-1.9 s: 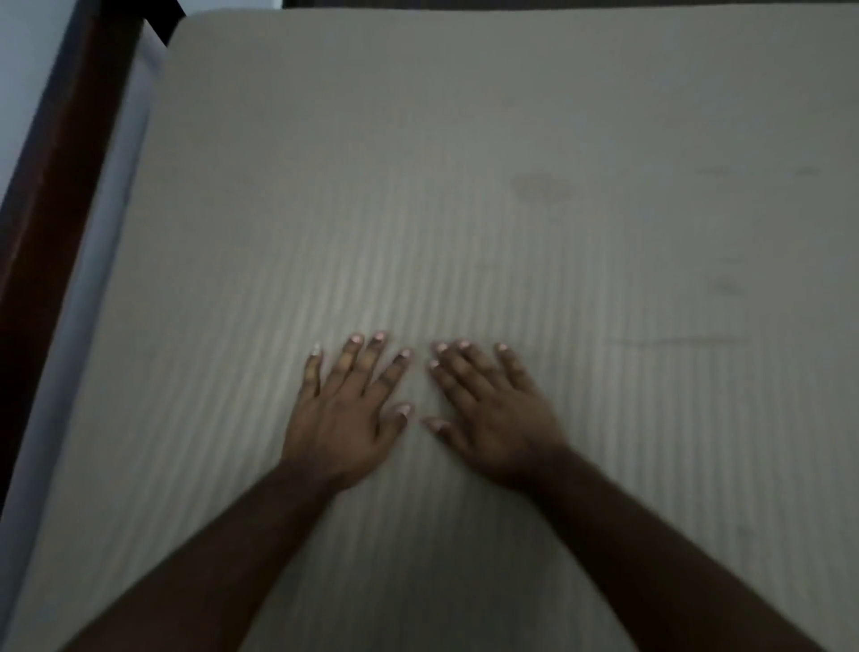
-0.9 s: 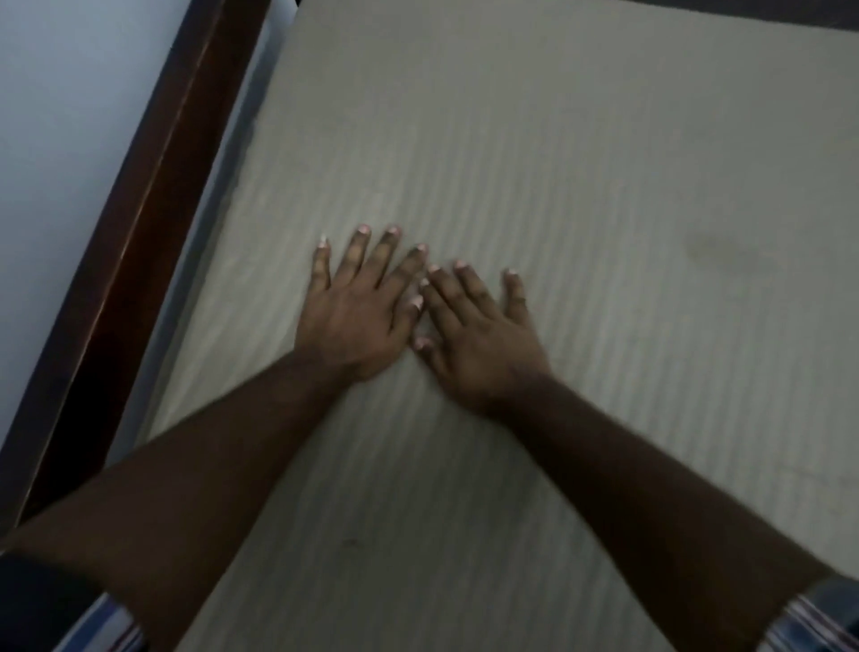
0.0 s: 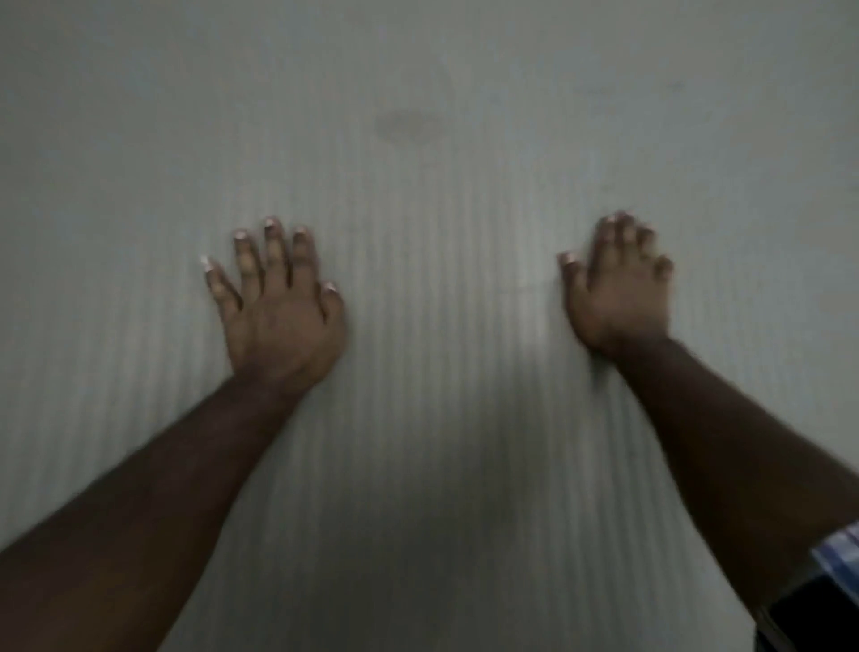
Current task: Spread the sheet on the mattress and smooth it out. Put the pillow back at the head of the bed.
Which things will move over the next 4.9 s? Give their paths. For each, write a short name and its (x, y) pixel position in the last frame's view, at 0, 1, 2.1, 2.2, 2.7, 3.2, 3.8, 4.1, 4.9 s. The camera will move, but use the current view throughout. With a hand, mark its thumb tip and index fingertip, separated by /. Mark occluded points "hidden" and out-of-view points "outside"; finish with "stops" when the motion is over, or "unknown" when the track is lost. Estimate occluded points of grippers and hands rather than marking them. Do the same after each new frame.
left hand: (330, 291)/(303, 239) (592, 453)/(557, 395) (709, 312)/(690, 258) (732, 339)/(720, 287) (692, 207)/(691, 157) (673, 107)/(663, 50) (837, 247)/(819, 199) (812, 235)/(784, 188) outside
right hand: (570, 256)/(612, 226) (826, 406)/(852, 373) outside (774, 344)/(771, 302) (759, 202)/(767, 169) (733, 112)/(744, 76) (831, 234)/(827, 199) outside outside

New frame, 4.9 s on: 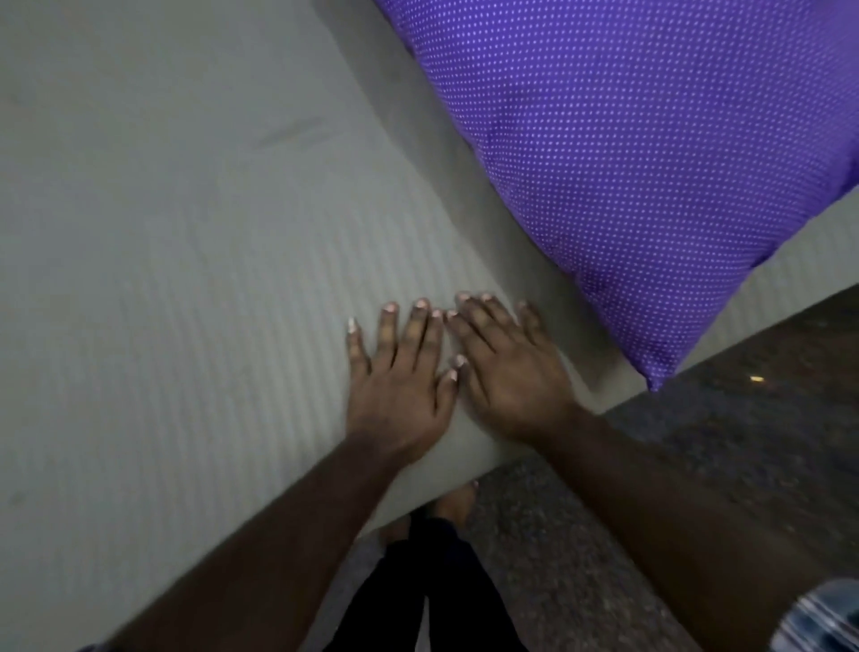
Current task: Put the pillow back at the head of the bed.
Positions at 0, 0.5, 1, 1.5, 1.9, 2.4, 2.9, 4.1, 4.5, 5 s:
purple dotted pillow: (644, 128) (644, 128) (551, 112) (291, 208) (100, 421) (324, 479) stops
light blue pillow: hidden outside outside outside outside outside outside (32, 267) (312, 109) (312, 109)
left hand: (449, 373)/(430, 318) (503, 268)/(464, 235) (635, 70)/(544, 94) (153, 278)/(116, 250) outside (242, 284)/(163, 253) outside outside (566, 246)/(515, 222) (713, 241)/(651, 214)
right hand: (459, 363)/(459, 318) (518, 293)/(515, 248) outside (367, 146)/(374, 87) (93, 441)/(119, 336) (300, 125)/(319, 42) outside (245, 200)/(266, 160) (531, 307)/(514, 252) (849, 133)/outside

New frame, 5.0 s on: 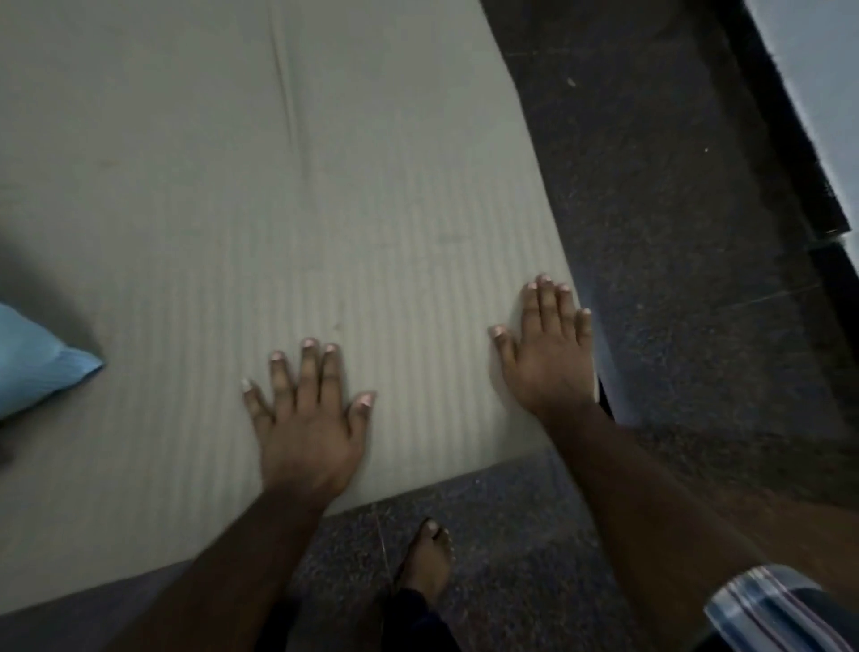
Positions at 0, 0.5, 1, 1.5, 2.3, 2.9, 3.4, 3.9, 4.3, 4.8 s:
left hand: (362, 398)/(327, 356) (375, 332)/(328, 305) (367, 267)/(315, 253) (472, 177)/(417, 181) (456, 127)/(404, 166) (353, 81)/(319, 136) outside outside outside outside
right hand: (503, 328)/(538, 293) (534, 284)/(562, 247) (469, 184)/(476, 140) (448, 94)/(435, 60) (419, 99)/(377, 91) (380, 52)/(337, 50) outside outside outside outside

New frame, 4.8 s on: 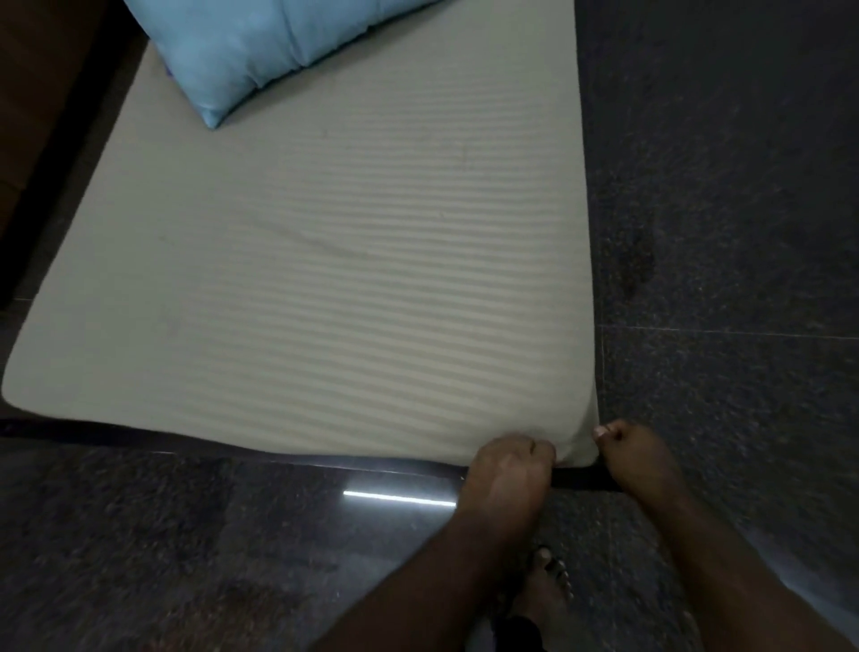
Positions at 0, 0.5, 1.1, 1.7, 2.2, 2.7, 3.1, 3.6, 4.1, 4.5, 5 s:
left hand: (533, 487)/(538, 485) (427, 469)/(433, 472) (295, 435)/(298, 456) (325, 482)/(322, 454) (352, 468)/(326, 446) (340, 484)/(325, 444) (290, 495)/(295, 481) (481, 507)/(483, 486) (490, 426)/(485, 419) (433, 343)/(402, 323) (449, 300)/(411, 285)
right hand: (595, 430)/(596, 451) (563, 470)/(572, 491) (416, 464)/(412, 450) (405, 514)/(418, 473) (396, 479)/(410, 453) (502, 508)/(509, 491) (495, 476)/(509, 455) (579, 479)/(580, 461) (640, 416)/(635, 403) (465, 360)/(466, 324) (464, 301)/(456, 271)

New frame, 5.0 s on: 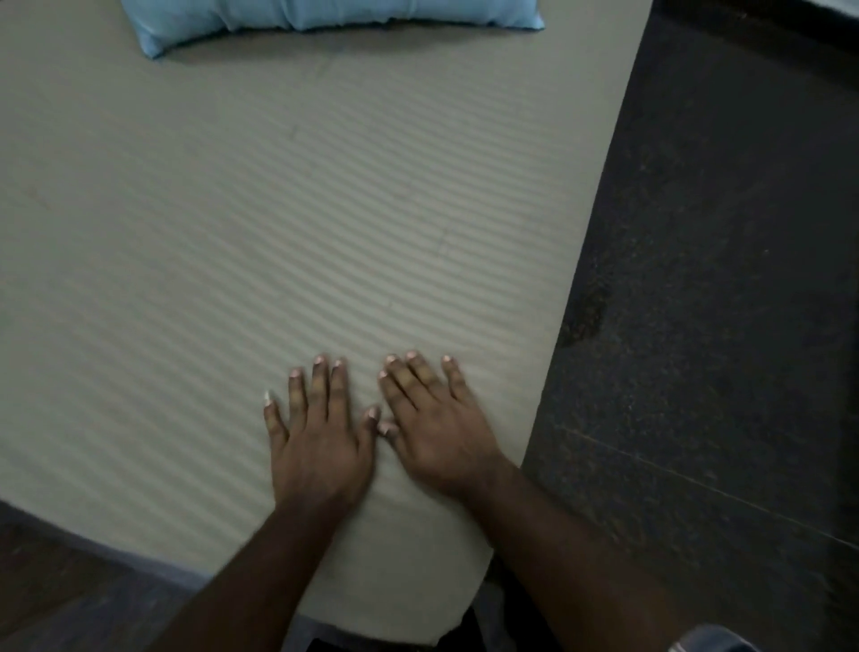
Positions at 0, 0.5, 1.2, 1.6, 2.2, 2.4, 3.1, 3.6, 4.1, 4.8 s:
light blue pillow: (322, 13) (322, 13) (322, 13) (322, 13) (322, 13) (322, 13) (322, 13) outside (191, 205) (231, 435)
left hand: (368, 411)/(333, 369) (460, 333)/(409, 318) (378, 324)/(321, 330) (276, 298)/(225, 308) (236, 234)/(190, 247) (285, 172)/(244, 176) outside outside (205, 136)/(142, 107) (231, 437)/(110, 550)
right hand: (384, 422)/(390, 374) (476, 342)/(461, 308) (427, 317)/(406, 278) (400, 211)/(398, 171) (345, 140)/(346, 105) (294, 173)/(276, 154) outside outside (316, 50)/(299, 36) (316, 297)/(319, 285)

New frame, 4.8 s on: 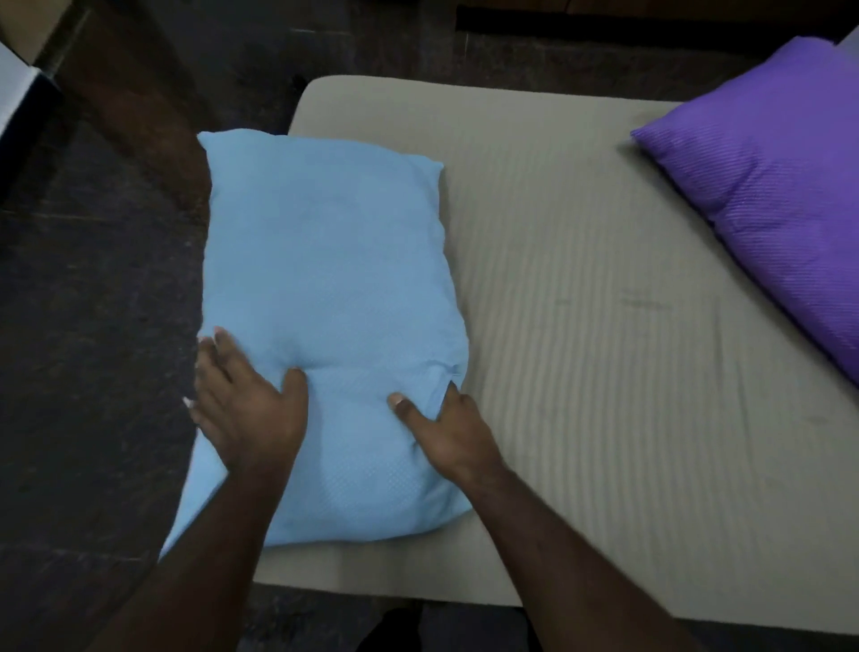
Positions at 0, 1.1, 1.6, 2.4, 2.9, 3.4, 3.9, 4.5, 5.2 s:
purple dotted pillow: (778, 182) outside (548, 147) (394, 207) (538, 342) (538, 342) (538, 342) hidden hidden
light blue pillow: (329, 336) (288, 462) (288, 462) (288, 462) (288, 462) (288, 462) (288, 462) hidden hidden
left hand: (293, 371)/(220, 338) outside/(858, 259) (514, 191)/(510, 165) (512, 230)/(490, 175) (613, 360)/(582, 333) (711, 419)/(687, 382) (804, 552)/(768, 503) outside/(828, 531) outside/(806, 423)
right hand: (392, 392)/(425, 376) outside (624, 219)/(623, 209) (535, 282)/(535, 268) (614, 371)/(617, 341) (728, 443)/(735, 410) (847, 540)/(855, 506) outside outside

